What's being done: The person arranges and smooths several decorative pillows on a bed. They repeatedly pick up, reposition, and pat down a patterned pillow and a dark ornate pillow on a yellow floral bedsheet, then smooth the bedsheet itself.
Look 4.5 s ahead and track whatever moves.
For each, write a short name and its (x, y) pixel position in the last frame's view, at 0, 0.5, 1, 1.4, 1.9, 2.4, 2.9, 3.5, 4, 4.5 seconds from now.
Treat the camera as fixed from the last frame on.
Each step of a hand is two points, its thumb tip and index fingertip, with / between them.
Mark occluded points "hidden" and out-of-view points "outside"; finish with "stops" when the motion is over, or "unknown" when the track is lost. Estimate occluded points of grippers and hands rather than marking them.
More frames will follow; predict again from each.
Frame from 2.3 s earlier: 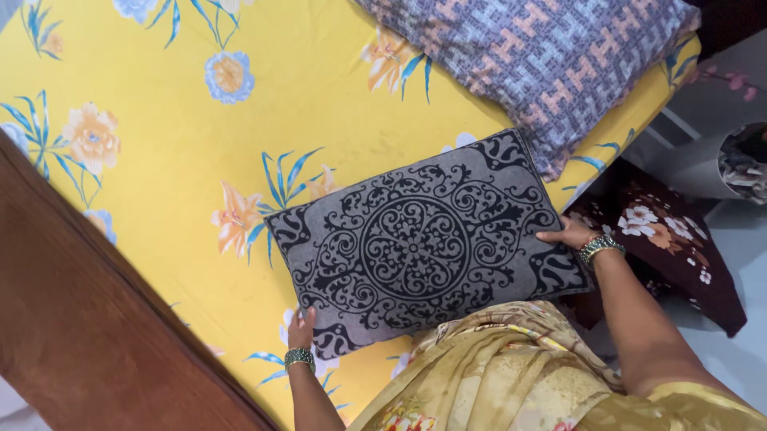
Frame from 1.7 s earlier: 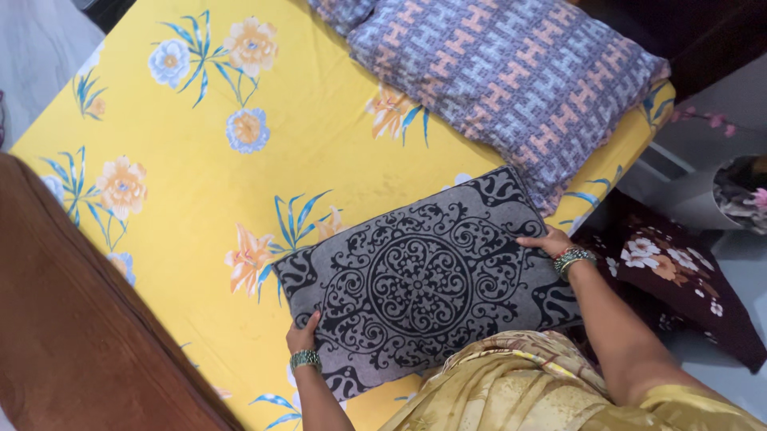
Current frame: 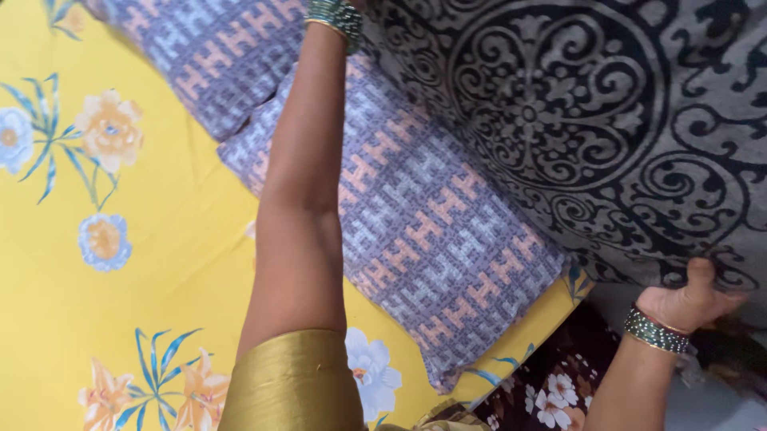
grey and black ornate pillow: (533, 114) (511, 125) (516, 140) (524, 144) (571, 175) (572, 146) stops
purple H-patterned pillow: (395, 215) (395, 215) (395, 215) (375, 210) (378, 209) (402, 235) (398, 219) stops
right hand: (693, 255)/(750, 237) (693, 253)/(715, 227) (645, 281)/(669, 251) (554, 280)/(579, 254) (540, 296)/(555, 282) (453, 362)/(453, 352) (433, 404)/(438, 402) (432, 305)/(434, 282) (376, 185)/(389, 148) (286, 141)/(308, 132)

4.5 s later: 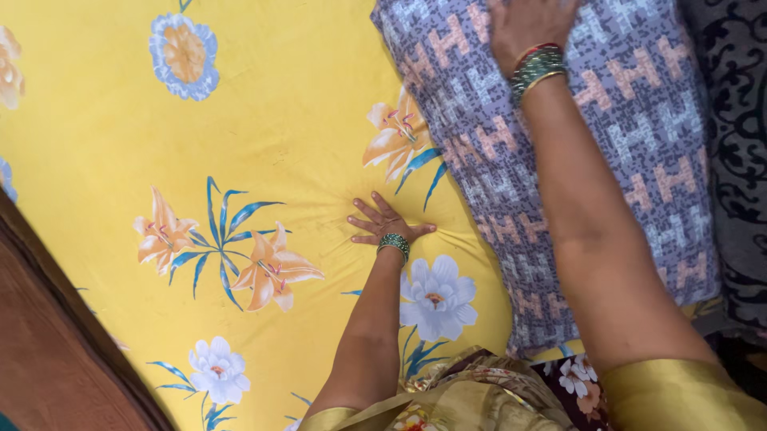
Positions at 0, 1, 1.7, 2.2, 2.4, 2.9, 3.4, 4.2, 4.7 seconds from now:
left hand: (434, 228)/(370, 192) (429, 225)/(367, 191) (400, 246)/(373, 214) (544, 292)/(557, 251) (559, 297)/(573, 248) (593, 243)/(596, 198) (589, 221)/(590, 175) (451, 194)/(431, 171) (448, 196)/(430, 173)
right hand: (495, 1)/outside (646, 238)/(696, 232) (606, 284)/(649, 279) (586, 232)/(621, 207) (617, 238)/(655, 220) (619, 227)/(655, 204) (652, 85)/(693, 38) unknown

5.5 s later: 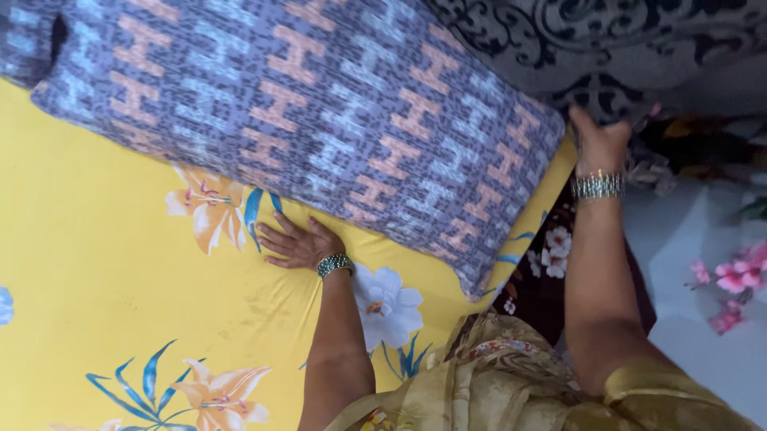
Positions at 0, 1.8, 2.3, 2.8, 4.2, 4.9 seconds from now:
grey and black ornate pillow: (623, 42) (573, 0) (582, 14) (589, 25) stops
purple H-patterned pillow: (318, 108) (334, 112) (340, 128) stops
right hand: (574, 117)/(603, 94) (500, 73)/(501, 44) unknown

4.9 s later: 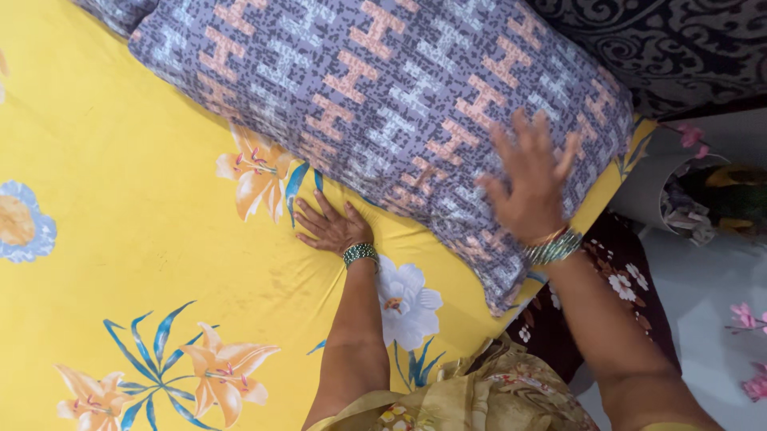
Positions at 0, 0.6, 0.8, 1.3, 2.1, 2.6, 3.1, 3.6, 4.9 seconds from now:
left hand: (346, 202)/(313, 192) (345, 202)/(314, 192) (346, 203)/(315, 194) (352, 205)/(318, 195) (301, 374)/(258, 386) outside outside outside outside
right hand: (474, 173)/(488, 122) (469, 18)/outside (320, 119)/(302, 58) (309, 147)/(283, 94) (426, 286)/(430, 259) (380, 354)/(375, 331) (237, 312)/(219, 291) outside outside/(230, 430)

